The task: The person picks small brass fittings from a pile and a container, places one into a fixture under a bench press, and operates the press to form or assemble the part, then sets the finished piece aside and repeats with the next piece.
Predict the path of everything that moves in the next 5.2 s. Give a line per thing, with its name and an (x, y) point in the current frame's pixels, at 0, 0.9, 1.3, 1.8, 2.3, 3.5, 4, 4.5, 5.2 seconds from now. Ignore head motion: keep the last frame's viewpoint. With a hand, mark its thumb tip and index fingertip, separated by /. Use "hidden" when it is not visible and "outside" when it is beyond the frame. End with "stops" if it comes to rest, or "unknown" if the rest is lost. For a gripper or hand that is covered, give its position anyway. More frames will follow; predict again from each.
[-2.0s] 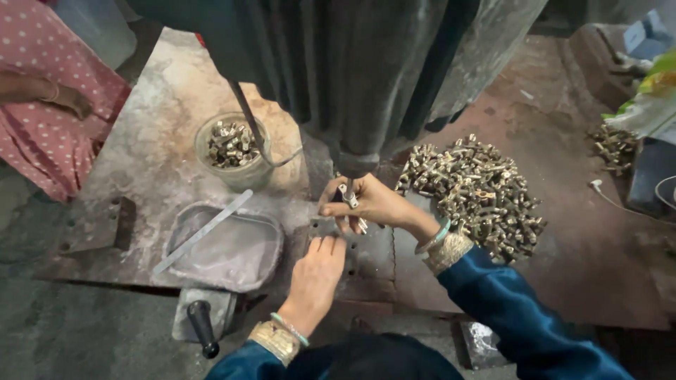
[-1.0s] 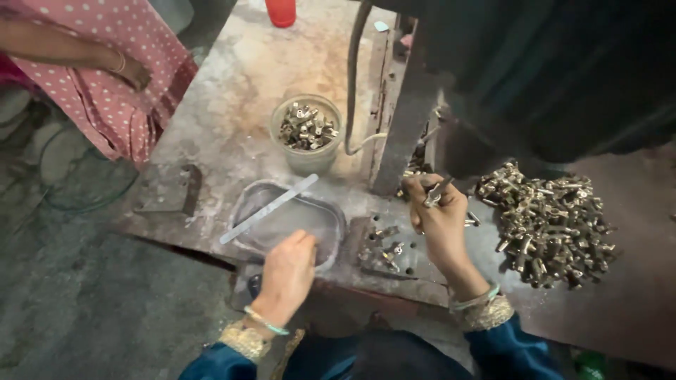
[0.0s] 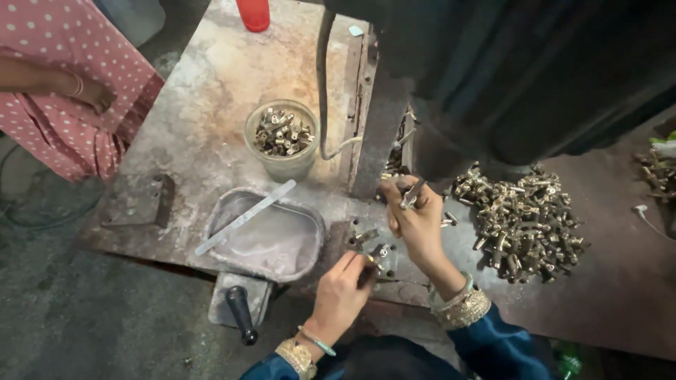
small brass fitting: (409, 198) (405, 200) (407, 218) hidden hidden hidden hidden hidden hidden
small brass fitting: (372, 262) (365, 222) (373, 226) (382, 231) (392, 236) (414, 208) (404, 203) (404, 206) (398, 208)
dark metal holding fixture: hidden hidden (397, 216) (382, 250) hidden hidden hidden hidden hidden
left hand: (370, 274)/(369, 264) (367, 240)/(356, 214) (373, 237)/(374, 220) (266, 153)/(264, 131) (395, 238)/(388, 222) (477, 207)/(492, 182) (430, 269)/(431, 258) (397, 308)/(393, 288) (393, 296)/(395, 290)
right hand: (386, 186)/(384, 192) (384, 192)/(382, 197) (386, 216)/(386, 211) (394, 275)/(364, 249) (380, 240)/(385, 213) (396, 199)/(399, 204) (380, 196)/(378, 195) stops

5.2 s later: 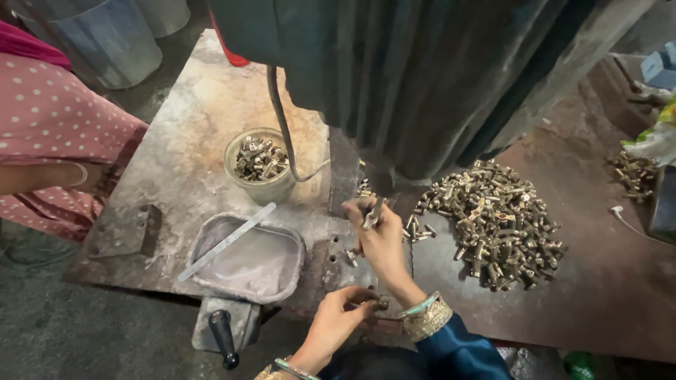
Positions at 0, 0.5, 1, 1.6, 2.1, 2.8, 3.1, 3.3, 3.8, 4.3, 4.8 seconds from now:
small brass fitting: (378, 304) (379, 299) (364, 271) (316, 276) (280, 279) (343, 276) (349, 278) (346, 252) (338, 247) (368, 227) (351, 256)
left hand: (375, 306)/(378, 300) (373, 300)/(376, 290) (362, 291)/(373, 269) (417, 271)/(419, 266) (271, 283)/(278, 272) (340, 285)/(339, 277) (352, 283)/(349, 275) (356, 263)/(343, 253) (339, 258)/(338, 244) (349, 237)/(339, 210) (344, 256)/(342, 237)
right hand: (350, 209)/(350, 209) (351, 205)/(351, 209) (352, 226)/(355, 229) (347, 228)/(354, 231) (364, 197)/(362, 204) (362, 202)/(360, 209) (359, 205)/(355, 213) (356, 205)/(353, 210) (356, 209)/(354, 215) (349, 225)/(351, 219) (360, 270)/(350, 235)

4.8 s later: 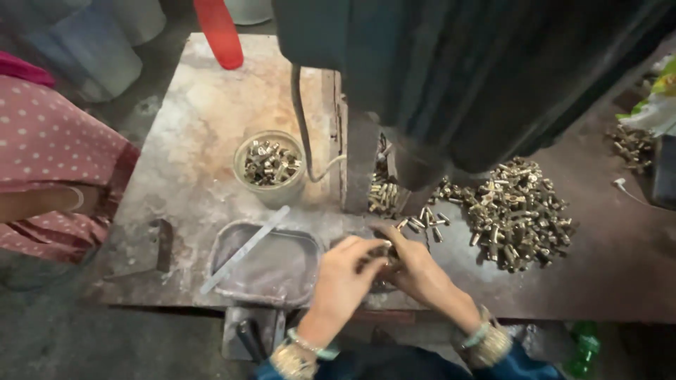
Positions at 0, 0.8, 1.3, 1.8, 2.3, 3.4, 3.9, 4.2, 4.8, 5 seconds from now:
small brass fitting: (382, 252) (384, 245) (406, 206) (397, 212) (401, 207) (402, 205) (408, 208) (404, 208) stops
small brass fitting: hidden hidden hidden hidden (424, 296) hidden hidden (309, 286) (371, 280) (361, 262)
left hand: (375, 253)/(371, 234) (394, 253)/(382, 240) (377, 241)/(365, 219) (473, 227)/(485, 211) (418, 280)/(417, 274) (447, 256)/(448, 254) (308, 283)/(313, 274) (308, 283)/(307, 275) (371, 287)/(366, 279) (372, 269)/(363, 262)
right hand: (387, 265)/(374, 232) (395, 261)/(390, 240) (384, 191)/(384, 204) (370, 210)/(367, 223) (376, 220)/(373, 226) (375, 215)/(378, 225) (389, 194)/(384, 199) (382, 195)/(377, 203) (376, 201)/(371, 209) (377, 200)/(372, 207)

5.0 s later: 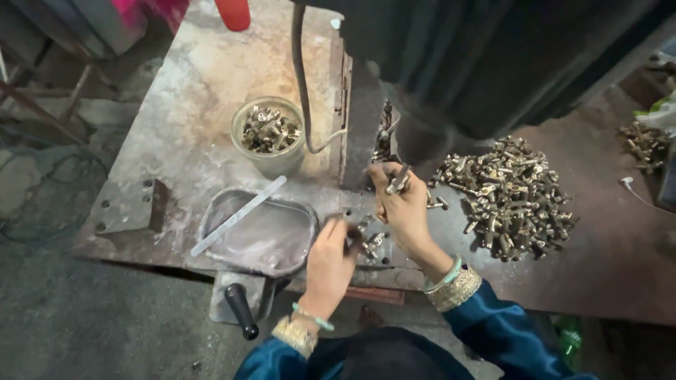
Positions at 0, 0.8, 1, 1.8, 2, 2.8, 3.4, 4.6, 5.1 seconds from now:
small brass fitting: (354, 234) (365, 202) (388, 182) (370, 212) (367, 218) (390, 186) (397, 182) stops
left hand: (365, 242)/(355, 235) (364, 218)/(349, 192) (380, 213)/(385, 194) (272, 158)/(268, 145) (376, 228)/(363, 210) (436, 265)/(444, 243) (471, 214)/(466, 201) (389, 263)/(407, 242) (418, 241)/(426, 231)
right hand: (375, 172)/(370, 179) (370, 183)/(367, 185) (378, 200)/(371, 194) (385, 252)/(378, 233) (377, 237)/(380, 216) (370, 184)/(362, 190) (378, 178)/(372, 186) (377, 198)/(377, 203) (370, 194)/(370, 199)

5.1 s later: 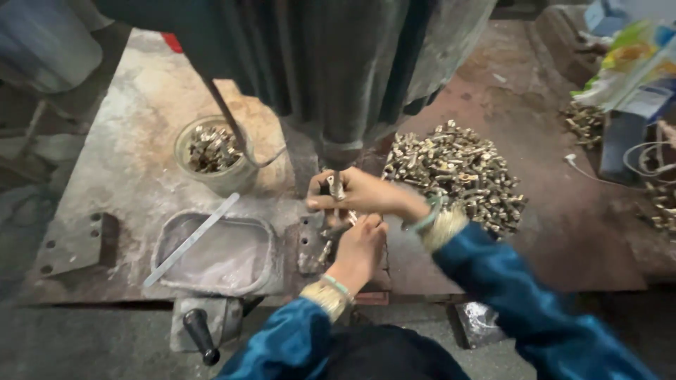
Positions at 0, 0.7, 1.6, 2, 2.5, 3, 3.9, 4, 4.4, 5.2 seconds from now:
small brass fitting: hidden hidden (305, 272) (322, 266) (320, 223) (300, 213) (319, 221) (321, 221) (328, 224) (329, 196)
left hand: (374, 240)/(381, 230) (312, 278)/(321, 267) (301, 279)/(298, 271) (327, 274)/(318, 266) (324, 227)/(322, 220) (297, 228)/(280, 202) (194, 158)/(175, 142) (213, 183)/(207, 172) (325, 230)/(313, 217) (415, 215)/(414, 209)
right hand: (309, 201)/(313, 206) (319, 179)/(320, 186) (316, 179)/(316, 190) (315, 181)/(314, 192) (317, 182)/(315, 193) (316, 192)/(316, 197) (347, 264)/(319, 247) (343, 260)/(329, 244) (325, 229)/(323, 213) (305, 194)/(297, 193)

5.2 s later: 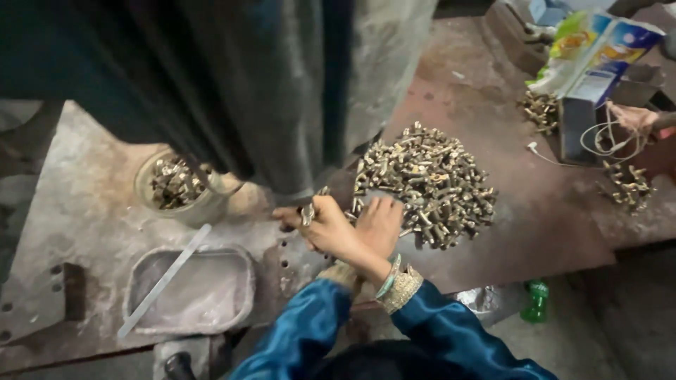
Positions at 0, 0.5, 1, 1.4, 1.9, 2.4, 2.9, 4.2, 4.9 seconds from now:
small brass fitting: (307, 214) (312, 209) (315, 209) (312, 215) (314, 212) (321, 205) (324, 208) (323, 209) (318, 209)
small brass fitting: hidden hidden (351, 288) (350, 265) (333, 236) (300, 259) (262, 287) hidden (289, 252)
left hand: (398, 220)/(396, 215) (372, 254)/(368, 249) (356, 289)/(361, 278) (335, 298)/(345, 271) (359, 247)/(359, 244) (231, 303)/(233, 296) (254, 298)/(256, 289) (400, 259)/(392, 254) (293, 270)/(281, 247)
right hand: (283, 216)/(274, 215) (284, 215)/(286, 222) (287, 227)/(300, 235) (288, 227)/(298, 235) (286, 226)/(299, 236) (298, 199)/(301, 209) (299, 200)/(301, 210) (300, 207)/(297, 215) (294, 205)/(299, 217)

